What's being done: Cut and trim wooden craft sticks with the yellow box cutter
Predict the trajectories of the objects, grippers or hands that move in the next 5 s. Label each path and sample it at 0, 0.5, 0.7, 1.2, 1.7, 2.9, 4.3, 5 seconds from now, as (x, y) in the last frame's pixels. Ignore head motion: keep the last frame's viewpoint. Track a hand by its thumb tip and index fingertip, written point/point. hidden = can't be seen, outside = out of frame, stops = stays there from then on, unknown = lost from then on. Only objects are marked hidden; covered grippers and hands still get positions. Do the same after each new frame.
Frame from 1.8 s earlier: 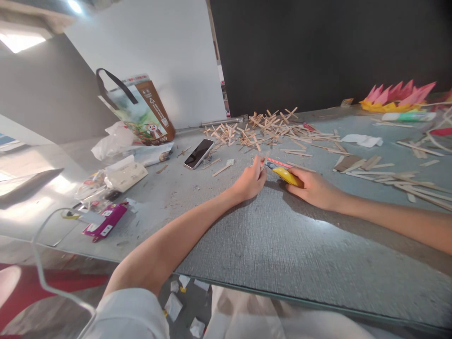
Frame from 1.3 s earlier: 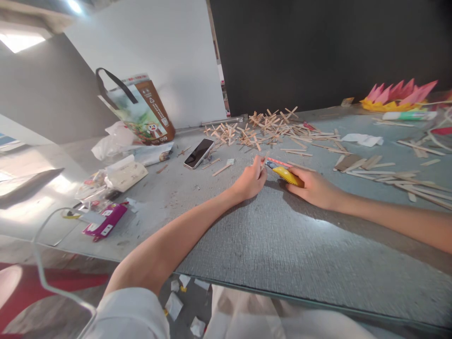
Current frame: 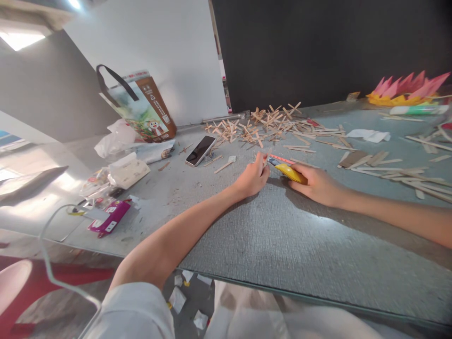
yellow box cutter: (288, 171) (289, 171) (288, 171) (288, 171) (289, 171) (289, 172) (289, 172) (291, 163)
left hand: (268, 167)/(270, 161) (268, 167)/(270, 161) (268, 167)/(270, 161) (267, 167)/(270, 161) (268, 167)/(271, 160) (268, 167)/(271, 159) (267, 167)/(270, 160) (264, 162)/(265, 151)
right hand: (288, 181)/(282, 175) (287, 182)/(282, 176) (287, 181)/(284, 177) (287, 181)/(282, 175) (287, 182)/(283, 177) (287, 182)/(282, 175) (287, 182)/(283, 176) (290, 170)/(286, 166)

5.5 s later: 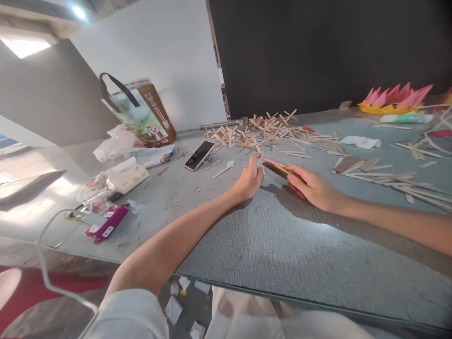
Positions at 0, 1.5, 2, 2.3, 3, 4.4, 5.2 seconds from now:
yellow box cutter: (282, 171) (283, 175) (281, 178) (281, 177) (281, 178) stops
right hand: (286, 176)/(278, 172) (286, 178)/(272, 166) (286, 180)/(272, 170) (287, 179)/(275, 165) (285, 180)/(277, 179) (283, 184)/(279, 187) (283, 184)/(279, 187)

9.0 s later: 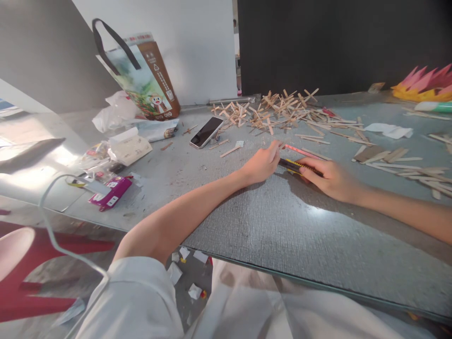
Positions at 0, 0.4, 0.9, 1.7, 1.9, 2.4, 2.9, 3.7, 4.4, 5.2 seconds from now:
yellow box cutter: (298, 168) (298, 167) (297, 167) (297, 167) (298, 167) (295, 166) (299, 154) stops
right hand: (298, 169)/(293, 174) (298, 169)/(294, 174) (298, 169)/(293, 174) (297, 168)/(293, 173) (297, 169)/(293, 173) (298, 167)/(293, 173) (304, 160)/(293, 153) (303, 161)/(290, 146) stops

